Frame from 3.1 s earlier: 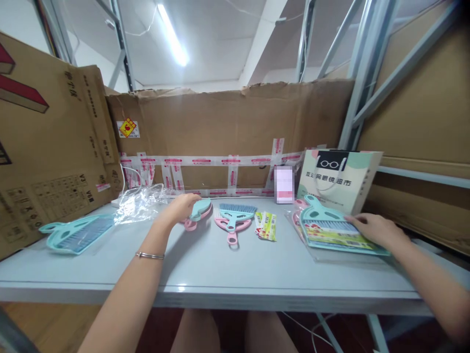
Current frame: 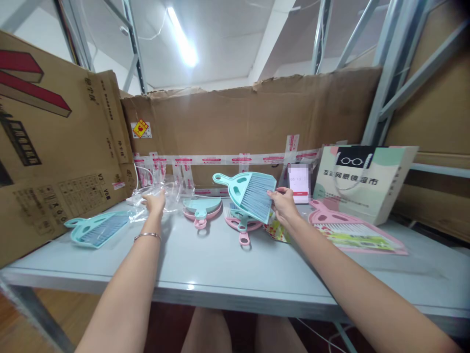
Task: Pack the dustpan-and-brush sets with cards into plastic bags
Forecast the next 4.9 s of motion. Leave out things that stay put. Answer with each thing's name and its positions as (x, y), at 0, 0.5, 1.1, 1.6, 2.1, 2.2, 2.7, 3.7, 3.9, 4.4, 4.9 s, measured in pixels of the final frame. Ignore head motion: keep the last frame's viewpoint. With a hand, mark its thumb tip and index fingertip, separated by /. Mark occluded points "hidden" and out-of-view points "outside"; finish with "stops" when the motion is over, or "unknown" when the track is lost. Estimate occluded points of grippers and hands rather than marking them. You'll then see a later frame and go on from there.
teal dustpan: (251, 195) (232, 196) (203, 187) (206, 203) (200, 202) stops
teal hand brush: (248, 193) (234, 194) (245, 194) (245, 210) stops
pink dustpan: (351, 230) (351, 230) (351, 230) (351, 230) (346, 222) (312, 196) (229, 195) (261, 197) (262, 194) (258, 191) (234, 183)
pink hand brush: (343, 225) (343, 225) (343, 225) (343, 225) (341, 216) (309, 191) (226, 190) (258, 193) (259, 191) (258, 189) (274, 179)
green printed card: (356, 239) (356, 239) (356, 239) (356, 239) (350, 232) (316, 205) (231, 198) (275, 188) (275, 187) (270, 200) hidden
clear plastic bag: (360, 241) (360, 241) (360, 241) (360, 241) (352, 235) (317, 208) (231, 200) (171, 181) (165, 189) stops
left hand: (169, 184)/(154, 181) (220, 190)/(219, 180) (206, 186)/(198, 184) (194, 203)/(207, 198) (207, 189)/(213, 187) (221, 187)/(223, 182) (211, 189)/(207, 191) (162, 180)/(159, 184) (177, 183)/(155, 173) (229, 191)/(227, 180) (211, 182)/(211, 172)
right hand: (268, 190)/(281, 189) (251, 188)/(257, 182) (250, 195)/(244, 196) (292, 203)/(284, 201) (363, 214)/(372, 220) (331, 194)/(335, 198) (248, 191)/(250, 193) (272, 191)/(277, 192) (275, 191)/(278, 191) (269, 194)/(267, 191) (256, 188)/(256, 184)

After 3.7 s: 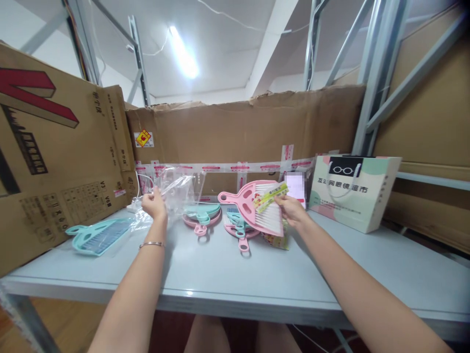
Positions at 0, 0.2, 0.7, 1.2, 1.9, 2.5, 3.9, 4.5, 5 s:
pink dustpan: (257, 206) (257, 204) (249, 204) (232, 197) (215, 228) (216, 232) (227, 234) (229, 235) (234, 234)
pink hand brush: (254, 203) (255, 201) (249, 203) (260, 196) (269, 205) (277, 206) (228, 226) (229, 228) (233, 228)
green printed card: (270, 197) (271, 196) (267, 208) hidden hidden hidden (291, 232) stops
clear plastic bag: (175, 191) (168, 202) stops
left hand: (163, 188)/(160, 192) (178, 192)/(157, 181) (227, 200)/(226, 189) (211, 191)/(211, 182) (205, 196)/(213, 186) (212, 200)/(218, 191) (226, 200)/(231, 194) (232, 210)/(234, 194) unknown
right hand: (269, 199)/(274, 200) (272, 199)/(275, 199) (266, 202)/(264, 199) (253, 197)/(254, 193) (270, 190)/(273, 192) (283, 190)/(282, 192) (235, 214)/(241, 210) (232, 215)/(238, 204) (237, 206)/(234, 212)

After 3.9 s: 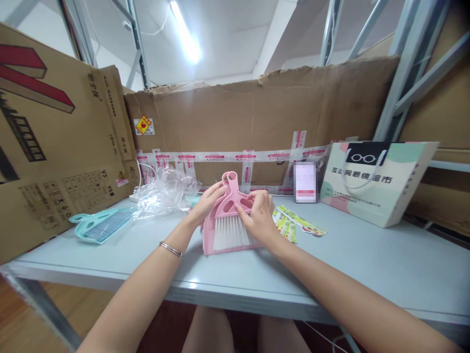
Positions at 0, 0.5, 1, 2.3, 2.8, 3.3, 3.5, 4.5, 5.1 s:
pink dustpan: (231, 225) (233, 227) (241, 226) (245, 227) (246, 227) (245, 227) (245, 227) (232, 224) (233, 220)
pink hand brush: (232, 215) (233, 218) (240, 218) (244, 219) (245, 220) (244, 219) (244, 220) (231, 218) (232, 212)
green printed card: (303, 222) (303, 222) (303, 222) (303, 222) (303, 222) (303, 222) (303, 222) (304, 222) (302, 209)
left hand: (229, 189)/(235, 183) (235, 199)/(238, 183) unknown
right hand: (239, 205)/(245, 200) (235, 206)/(242, 194) (241, 195)/(238, 202) (241, 192)/(239, 199) (242, 193)/(239, 197) (241, 192)/(237, 197) (242, 192)/(237, 196) (291, 217)/(300, 215) (290, 199)/(295, 198)

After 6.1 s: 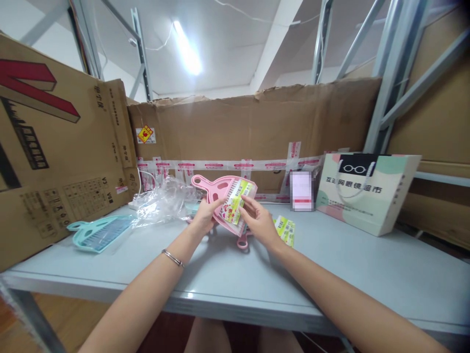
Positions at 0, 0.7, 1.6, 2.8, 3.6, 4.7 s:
pink dustpan: (229, 202) (232, 204) (232, 213) (246, 202) (246, 198) (243, 200)
pink hand brush: (226, 198) (228, 199) (228, 209) (243, 197) (243, 193) (240, 194)
green printed card: (237, 202) (239, 202) (243, 209) (252, 202) (253, 202) (246, 199)
clear plastic bag: (166, 198) (166, 198) (169, 193) (231, 193) (240, 195) (238, 195)
left hand: (227, 196)/(225, 191) (234, 204)/(228, 196) (177, 198)/(179, 199) (232, 201)/(231, 197) (242, 210)/(234, 197) (234, 204)/(227, 195)

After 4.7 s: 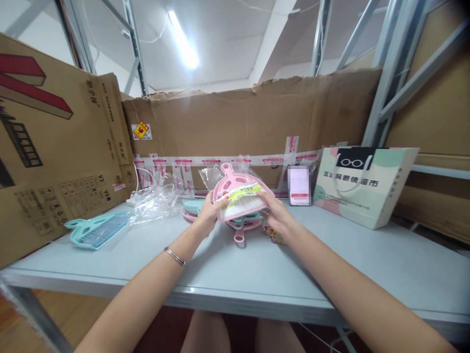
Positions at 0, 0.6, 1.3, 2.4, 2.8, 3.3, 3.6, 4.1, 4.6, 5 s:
teal dustpan: (193, 206) (193, 206) (193, 206) (193, 206) (193, 206) (193, 206) (193, 206) (193, 206) (208, 204) (234, 189)
pink dustpan: (239, 195) (240, 198) (244, 185) (238, 181) (240, 191) (240, 195) (260, 195) (348, 229) (353, 228) (353, 228)
pink hand brush: (237, 189) (239, 194) (243, 181) (238, 176) (239, 186) (239, 190) (258, 189) (341, 223) (346, 222) (346, 222)
green printed card: (242, 194) (241, 197) (246, 186) (239, 191) (241, 202) (240, 204) (260, 202) (352, 235) (362, 236) (362, 236)
clear plastic bag: (234, 190) (239, 197) (244, 187) (239, 184) (240, 195) (240, 198) (260, 198) (352, 234) (362, 237) (362, 237)
left hand: (231, 200)/(224, 191) (229, 204)/(229, 197) (219, 192)/(217, 177) (224, 201)/(210, 178) (227, 208)/(223, 189) (228, 211)/(226, 193) (230, 205)/(228, 193) (212, 190)/(213, 186) (211, 209)/(209, 211) (207, 188)/(216, 195)

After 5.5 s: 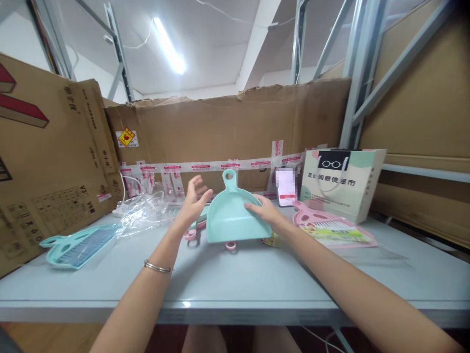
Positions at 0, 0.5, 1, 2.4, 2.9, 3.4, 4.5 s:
teal dustpan: (235, 214) (211, 199) (212, 202) (246, 238) (246, 240) (225, 218) (223, 216)
teal hand brush: (234, 219) (234, 219) (254, 199) (245, 228) (246, 230) (225, 211) (222, 209)
green printed card: (269, 238) (269, 238) (269, 238) hidden hidden (270, 230) (255, 204)
left hand: (213, 193)/(216, 187) (195, 195)/(194, 193) (197, 199)/(197, 191) (236, 215)/(235, 214) (236, 215)/(236, 213) (214, 204)/(215, 202) (213, 202)/(215, 204)
right hand: (242, 206)/(242, 201) (239, 222)/(236, 222) (268, 188)/(264, 184) (241, 204)/(239, 208) (242, 201)/(241, 206) (268, 221)/(273, 216) (266, 186)/(264, 194)

